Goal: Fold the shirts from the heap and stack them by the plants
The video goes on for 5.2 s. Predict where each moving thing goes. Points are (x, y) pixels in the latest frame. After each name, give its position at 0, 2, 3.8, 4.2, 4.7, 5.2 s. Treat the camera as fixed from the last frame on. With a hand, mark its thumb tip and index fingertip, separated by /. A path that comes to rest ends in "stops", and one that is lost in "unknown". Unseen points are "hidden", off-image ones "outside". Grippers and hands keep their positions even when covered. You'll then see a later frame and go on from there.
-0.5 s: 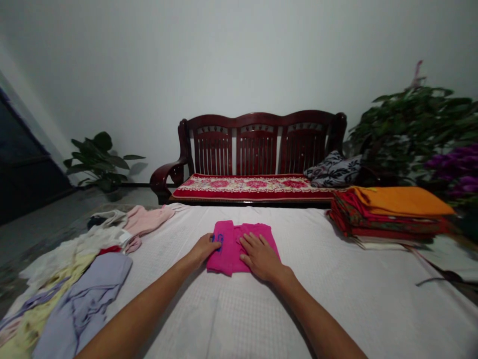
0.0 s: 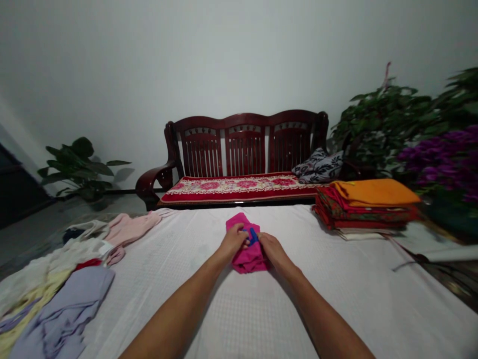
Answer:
left hand: (246, 231)/(244, 223) (226, 215)/(222, 207) (221, 231)/(223, 220) (242, 235)/(237, 225) (236, 237)/(231, 224) (207, 241)/(212, 237)
right hand: (257, 235)/(251, 239) (264, 243)/(271, 232) unknown

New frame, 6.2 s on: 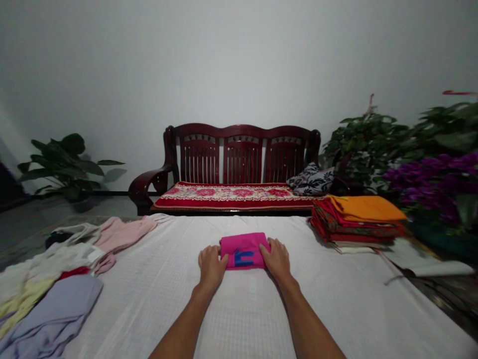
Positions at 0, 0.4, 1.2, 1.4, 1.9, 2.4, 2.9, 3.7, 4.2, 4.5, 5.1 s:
left hand: (224, 254)/(223, 252) (232, 248)/(225, 236) (234, 247)/(230, 242) (227, 245)/(230, 245) (221, 247)/(219, 242) (221, 249)/(224, 245) (227, 248)/(226, 250) (232, 277)/(238, 266) (241, 256)/(240, 252) (241, 264)/(236, 245) (231, 254)/(225, 251)
right hand: (262, 244)/(264, 242) (267, 238)/(272, 233) (262, 240)/(264, 235) (254, 246)/(253, 235) (240, 249)/(237, 248) (248, 235)/(245, 237) (246, 239)/(242, 237) (271, 250)/(269, 246) (266, 245)/(265, 232) (257, 252)/(260, 239) (262, 253)/(266, 248)

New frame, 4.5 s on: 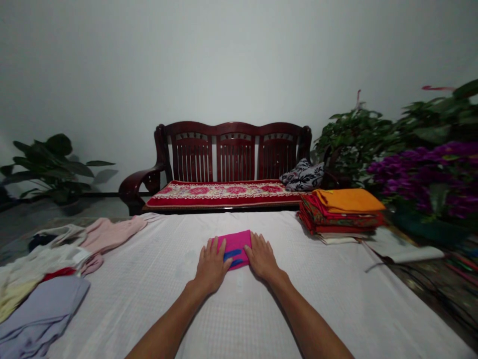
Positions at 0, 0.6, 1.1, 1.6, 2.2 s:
magenta shirt with blue print: (235, 249) (232, 248) (311, 202) (346, 197) (336, 197)
left hand: (230, 258)/(226, 240) (220, 248)/(214, 246) (245, 243)/(232, 229) (242, 250)/(234, 237) (243, 251)/(238, 240)
right hand: (246, 245)/(249, 233) (250, 246)/(254, 242) (328, 185)/(333, 178) (362, 187)/(368, 188) (344, 185)/(346, 179)

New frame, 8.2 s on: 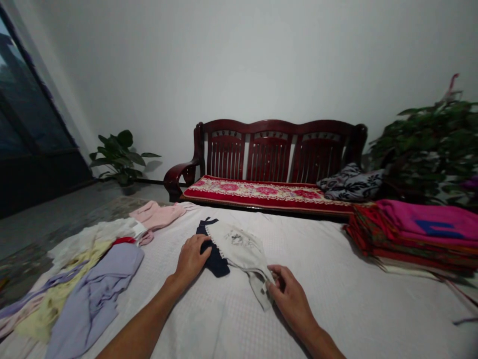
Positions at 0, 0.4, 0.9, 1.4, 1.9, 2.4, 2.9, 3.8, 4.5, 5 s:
light gray shirt with navy sleeves: (238, 251) (239, 253) (241, 256) (255, 279) (261, 282) (264, 284) (262, 279) (263, 284) stops
left hand: (210, 247)/(212, 239) (206, 264)/(212, 250) (202, 237)/(207, 237) (249, 232)/(252, 233) (225, 246)/(228, 234) (218, 245)/(219, 247) (205, 208)/(207, 207) (219, 276)/(219, 252) (213, 266)/(219, 256) (217, 235)/(224, 230)
right hand: (268, 279)/(268, 269) (274, 274)/(268, 274) (286, 261)/(281, 263) (280, 267)/(279, 244) (292, 257)/(291, 253) (306, 251)/(303, 245) (325, 241)/(316, 238) (306, 268)/(309, 255) (317, 296)/(306, 271) (302, 247)/(294, 240)

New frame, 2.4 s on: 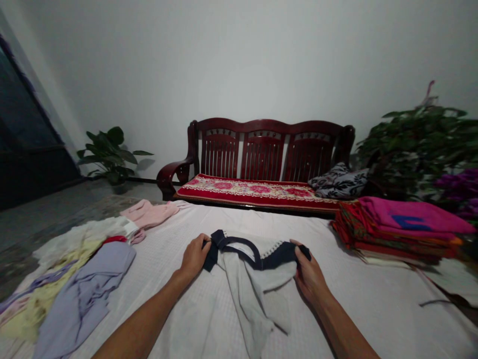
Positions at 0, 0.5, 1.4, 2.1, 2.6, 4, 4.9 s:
light gray shirt with navy sleeves: (254, 277) (252, 272) (253, 279) (254, 277) (253, 275) (256, 258) (256, 260)
left hand: (210, 243)/(211, 244) (197, 205)/(199, 204) (211, 272)/(212, 249) (205, 262)/(211, 252) (209, 233)/(216, 227) (228, 207)/(228, 203) (237, 228)/(239, 220)
right hand: (293, 245)/(291, 240) (310, 235)/(302, 233) (294, 262)/(297, 249) (303, 287)/(293, 264) (291, 242)/(283, 236) (303, 228)/(300, 226) (272, 237)/(275, 226)

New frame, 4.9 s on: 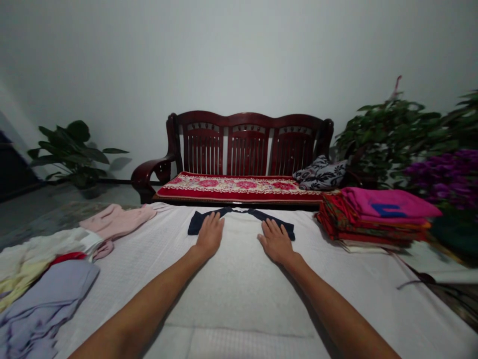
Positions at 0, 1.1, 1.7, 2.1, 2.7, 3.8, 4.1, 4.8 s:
light gray shirt with navy sleeves: (241, 264) (235, 275) (235, 275) (235, 275) (235, 275) (240, 259) (240, 260) (246, 262)
left hand: (222, 229)/(224, 219) (214, 270)/(212, 250) (192, 286)/(197, 264) (205, 311)/(213, 281) (194, 285)/(202, 268) unknown
right hand: (259, 235)/(261, 223) (251, 278)/(254, 257) (279, 278)/(279, 259) (262, 297)/(261, 270) (291, 271)/(287, 258) (285, 219)/(288, 225) (288, 220)/(291, 222) (271, 229)/(277, 221)

